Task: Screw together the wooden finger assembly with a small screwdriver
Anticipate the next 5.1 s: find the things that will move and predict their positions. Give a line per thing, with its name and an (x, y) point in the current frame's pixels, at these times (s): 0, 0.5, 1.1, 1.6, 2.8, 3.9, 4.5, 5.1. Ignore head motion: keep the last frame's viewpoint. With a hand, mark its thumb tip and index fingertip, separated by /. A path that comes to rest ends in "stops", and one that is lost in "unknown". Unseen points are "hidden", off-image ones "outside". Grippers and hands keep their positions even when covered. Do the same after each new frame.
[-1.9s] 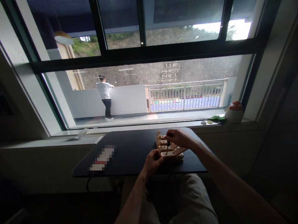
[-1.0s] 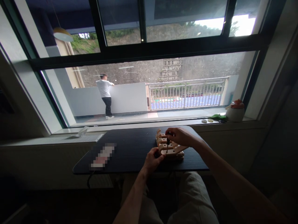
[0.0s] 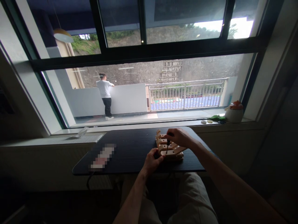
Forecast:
right hand: (165, 136)/(169, 138) (165, 137)/(166, 138) (166, 137)/(166, 137) (165, 136)/(167, 137) (163, 136)/(168, 137) (164, 137)/(164, 136) (162, 136)/(165, 138) (169, 141)/(168, 141)

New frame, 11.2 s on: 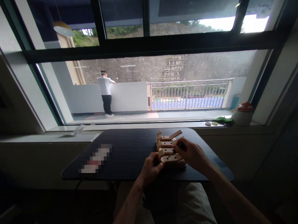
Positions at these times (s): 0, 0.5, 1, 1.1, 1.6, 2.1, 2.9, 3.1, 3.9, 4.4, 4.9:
wooden finger assembly: (170, 152) (171, 151) (171, 152) (171, 152) (171, 153) (171, 153) (172, 151) (167, 153) (152, 150) (153, 150) (155, 149)
small black-handled screwdriver: (176, 149) (174, 153) (167, 151) (167, 151) (168, 149) (168, 150) (181, 176) (187, 167) (182, 155) (178, 159) (177, 158)
left hand: (163, 162)/(163, 157) (163, 163)/(164, 158) (163, 162)/(163, 159) (163, 162)/(163, 159) (164, 163)/(163, 158) (160, 166)/(162, 158) (159, 130)/(161, 134) (152, 135)/(153, 142) (142, 147)/(136, 135) (153, 126)/(153, 124) (159, 134)/(160, 133)
right hand: (175, 145)/(177, 145) (175, 148)/(177, 149) (165, 148)/(165, 148) (165, 149)/(165, 148) (166, 142)/(167, 141) (165, 138)/(167, 140) (185, 166)/(182, 168) (187, 160)/(183, 161) (188, 154)/(183, 152) (180, 162)/(178, 156) (180, 162)/(178, 156)

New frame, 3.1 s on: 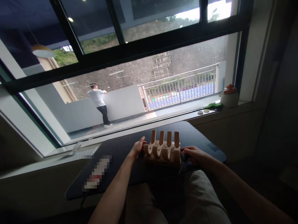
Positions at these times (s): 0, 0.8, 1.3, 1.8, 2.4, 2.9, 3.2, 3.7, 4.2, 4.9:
wooden finger assembly: (162, 150) (147, 150) (147, 150) (151, 149) (148, 152) (146, 154) stops
small black-handled screwdriver: (182, 159) (174, 149) (173, 153) (172, 153) (165, 150) stops
left hand: (146, 136)/(149, 143) (137, 150)/(129, 139) (143, 128)/(143, 126) (152, 134)/(153, 132) unknown
right hand: (181, 152)/(178, 154) (179, 147)/(176, 145) (175, 156)/(173, 151) (175, 155)/(172, 150) (167, 152)/(165, 147) (167, 150)/(165, 148) (166, 152)/(166, 148) (167, 149)/(166, 150) (169, 150)/(168, 149) (168, 151)/(169, 149)

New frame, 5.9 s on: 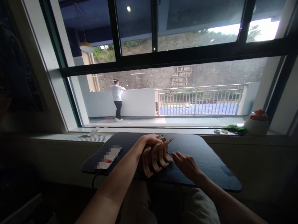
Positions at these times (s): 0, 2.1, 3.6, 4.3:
right hand: (176, 159)/(173, 159) (180, 163)/(177, 157) (178, 160)/(176, 158) (177, 159)/(175, 159)

